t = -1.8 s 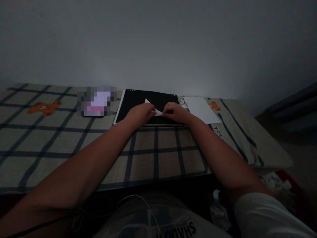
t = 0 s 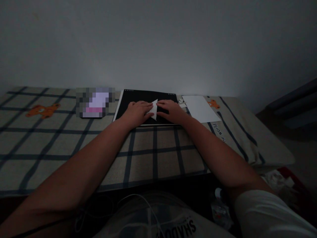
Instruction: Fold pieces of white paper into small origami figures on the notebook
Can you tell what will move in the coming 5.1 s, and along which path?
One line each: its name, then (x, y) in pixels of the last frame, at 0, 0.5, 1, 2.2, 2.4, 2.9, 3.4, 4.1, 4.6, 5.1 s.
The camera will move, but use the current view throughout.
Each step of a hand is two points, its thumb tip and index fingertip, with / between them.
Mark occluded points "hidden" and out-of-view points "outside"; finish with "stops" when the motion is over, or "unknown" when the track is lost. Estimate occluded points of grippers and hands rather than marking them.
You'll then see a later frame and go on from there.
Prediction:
left hand: (153, 113)/(155, 107) (153, 116)/(155, 109) (155, 118)/(155, 108) (155, 117)/(155, 108) (155, 118)/(157, 108) (156, 115)/(153, 114) (155, 117)/(151, 118) (155, 115)/(155, 109) (155, 116)/(154, 114) (155, 116)/(154, 116)
right hand: (158, 113)/(154, 105) (156, 118)/(153, 108) (154, 121)/(152, 108) (156, 112)/(155, 105) stops

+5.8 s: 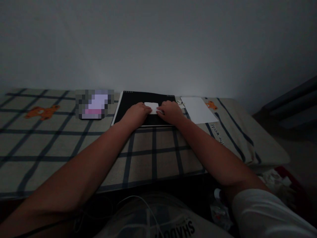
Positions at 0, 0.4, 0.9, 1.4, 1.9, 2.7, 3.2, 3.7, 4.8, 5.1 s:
left hand: (147, 113)/(151, 114) (152, 115)/(148, 112) (151, 116)/(145, 115) (156, 118)/(154, 109) (156, 119)/(156, 110) (156, 118)/(155, 109) (157, 118)/(152, 107) (157, 119)/(152, 107) (154, 117)/(153, 113) (151, 114)/(152, 112)
right hand: (157, 112)/(157, 110) (157, 111)/(157, 111) (160, 111)/(163, 113) (160, 111)/(162, 112) (161, 111)/(165, 113) (159, 113)/(158, 110) (159, 113)/(163, 114) (159, 112)/(163, 114) (159, 111)/(159, 112) (159, 110)/(158, 110)

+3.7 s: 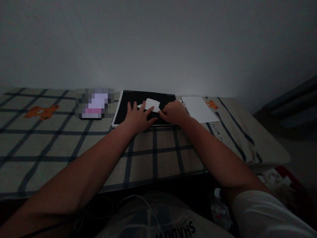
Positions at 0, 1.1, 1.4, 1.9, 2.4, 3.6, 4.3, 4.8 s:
folded white origami paper: (152, 105) (153, 107) (153, 107) (156, 98) (158, 110) stops
left hand: (157, 118)/(153, 107) (154, 117)/(153, 113) (151, 114)/(152, 112) (149, 101)/(152, 96) (150, 110)/(152, 106) (153, 116)/(155, 113) stops
right hand: (159, 112)/(164, 114) (159, 111)/(160, 111) (159, 110)/(159, 110) (165, 97)/(161, 98) (163, 106)/(166, 111) (160, 115)/(157, 112) stops

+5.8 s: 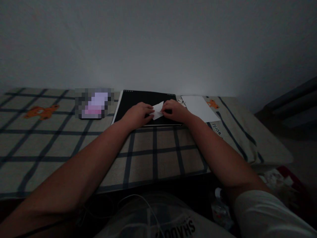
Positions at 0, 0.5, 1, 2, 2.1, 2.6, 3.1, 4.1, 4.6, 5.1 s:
left hand: (154, 116)/(155, 113) (154, 115)/(155, 114) (151, 109)/(151, 105) (148, 109)/(153, 103) (149, 110)/(154, 104) (151, 110)/(154, 102) (150, 111)/(154, 102) (153, 112)/(157, 104) stops
right hand: (162, 113)/(161, 115) (164, 113)/(162, 113) (163, 109)/(162, 111) (161, 111)/(157, 112) (161, 112)/(157, 112) (162, 112)/(156, 112) (160, 113)/(157, 113) (162, 106)/(162, 108) stops

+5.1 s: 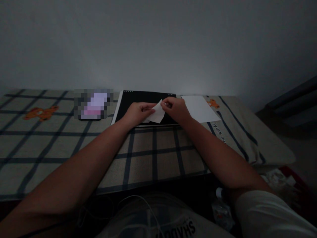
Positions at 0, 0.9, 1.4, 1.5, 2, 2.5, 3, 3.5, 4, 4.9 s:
folded white origami paper: (157, 113) (154, 117) (153, 119) (152, 117) (155, 113) (154, 112) (159, 114) (159, 109) (160, 107) (159, 107)
left hand: (155, 111)/(157, 105) (154, 114)/(155, 102) (156, 111)/(153, 102) (156, 110)/(152, 100) (154, 111)/(154, 100) (150, 109)/(151, 99) (153, 112)/(157, 106) (155, 119)/(159, 115) (155, 120)/(161, 112) (155, 120)/(159, 114)
right hand: (162, 105)/(161, 107) (156, 109)/(157, 110) (154, 110)/(155, 111) (155, 110)/(157, 111) (158, 107)/(163, 110) (158, 106)/(162, 109) (162, 106)/(164, 108) (162, 101)/(165, 105) (166, 107)/(167, 107) (167, 103)/(164, 106)

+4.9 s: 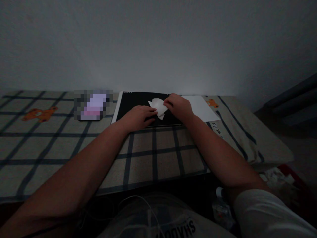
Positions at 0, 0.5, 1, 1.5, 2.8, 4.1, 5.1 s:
folded white origami paper: (158, 107) (157, 106) (157, 106) (156, 105) (155, 105) (155, 105) (153, 103)
right hand: (166, 103)/(164, 106) (165, 108)/(162, 106) (165, 107)/(163, 108) (164, 107)/(164, 109) (164, 108)/(163, 110) (161, 114)/(161, 116) (158, 117)/(155, 112)

